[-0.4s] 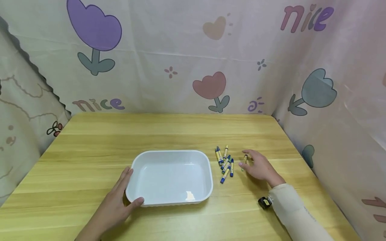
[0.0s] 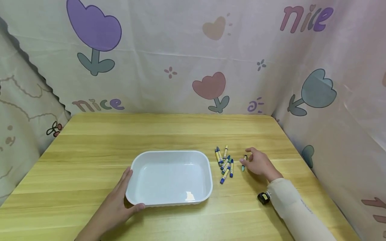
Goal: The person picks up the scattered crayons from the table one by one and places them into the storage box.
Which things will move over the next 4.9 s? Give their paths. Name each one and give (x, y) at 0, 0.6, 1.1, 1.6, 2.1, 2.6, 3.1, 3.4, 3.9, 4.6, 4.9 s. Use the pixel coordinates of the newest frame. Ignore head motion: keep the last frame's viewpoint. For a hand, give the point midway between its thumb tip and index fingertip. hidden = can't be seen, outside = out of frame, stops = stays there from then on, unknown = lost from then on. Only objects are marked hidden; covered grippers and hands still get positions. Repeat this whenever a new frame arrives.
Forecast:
light blue crayon: (244, 163) (244, 164) (245, 162) (243, 157) (234, 152) (221, 149) (209, 148) (200, 151) (185, 158) (179, 169) (181, 169)
right hand: (240, 156) (240, 161) (241, 158) (238, 152) (229, 148) (215, 146) (200, 146) (192, 149) (176, 156) (169, 170) (169, 171)

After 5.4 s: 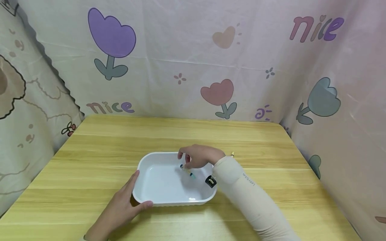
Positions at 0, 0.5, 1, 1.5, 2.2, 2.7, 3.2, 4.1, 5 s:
yellow crayon: (232, 155) (232, 155) (232, 155) (232, 155) (232, 156) (231, 151) (226, 149) (211, 148) (191, 153)
right hand: (177, 165) (190, 152) (213, 147) (227, 154) (228, 157) (229, 151) (222, 148) (205, 149) (185, 156)

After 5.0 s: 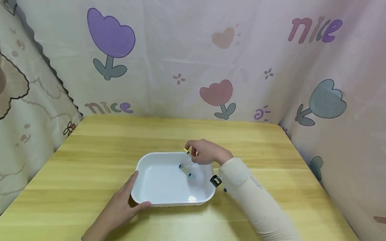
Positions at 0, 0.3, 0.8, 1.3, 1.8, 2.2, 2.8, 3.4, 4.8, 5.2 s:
yellow crayon: (189, 153) (186, 157) (180, 167) (179, 171) (178, 177) stops
right hand: (184, 157) (179, 159) (174, 171) (174, 174) (174, 169) (178, 159) (194, 150) (211, 151) (221, 160) (221, 154)

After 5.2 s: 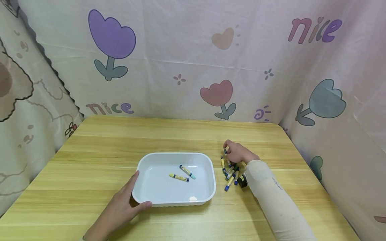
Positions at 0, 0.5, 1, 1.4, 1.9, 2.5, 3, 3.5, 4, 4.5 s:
gray crayon: (227, 155) (225, 155) (222, 153) (219, 151) (212, 151) (202, 153) (195, 153) (190, 158) (186, 162) (182, 175)
right hand: (222, 154) (219, 152) (217, 150) (212, 148) (204, 147) (193, 149) (186, 152) (180, 156) (175, 161) (174, 167)

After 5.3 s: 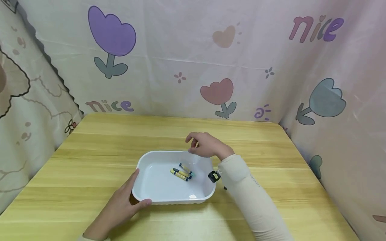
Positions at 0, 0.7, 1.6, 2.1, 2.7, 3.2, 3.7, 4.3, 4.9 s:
dark crayon in yellow wrapper: (223, 162) (223, 162) (223, 162) (223, 161) (221, 156) (219, 153) (215, 151) (210, 150) (199, 152)
right hand: (183, 148) (210, 146) (218, 162) (218, 159) (215, 153) (212, 150) (207, 148) (201, 147) (189, 149)

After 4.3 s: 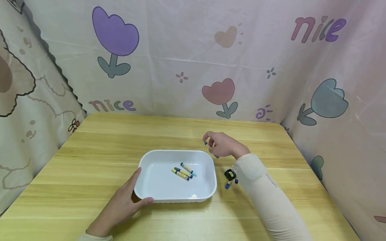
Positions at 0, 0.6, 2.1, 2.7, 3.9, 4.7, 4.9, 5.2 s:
dark crayon in yellow wrapper: (211, 149) (201, 151) (179, 168) hidden hidden hidden hidden hidden
right hand: (202, 146) (191, 148) (169, 167) (175, 163) (218, 154) (228, 165) stops

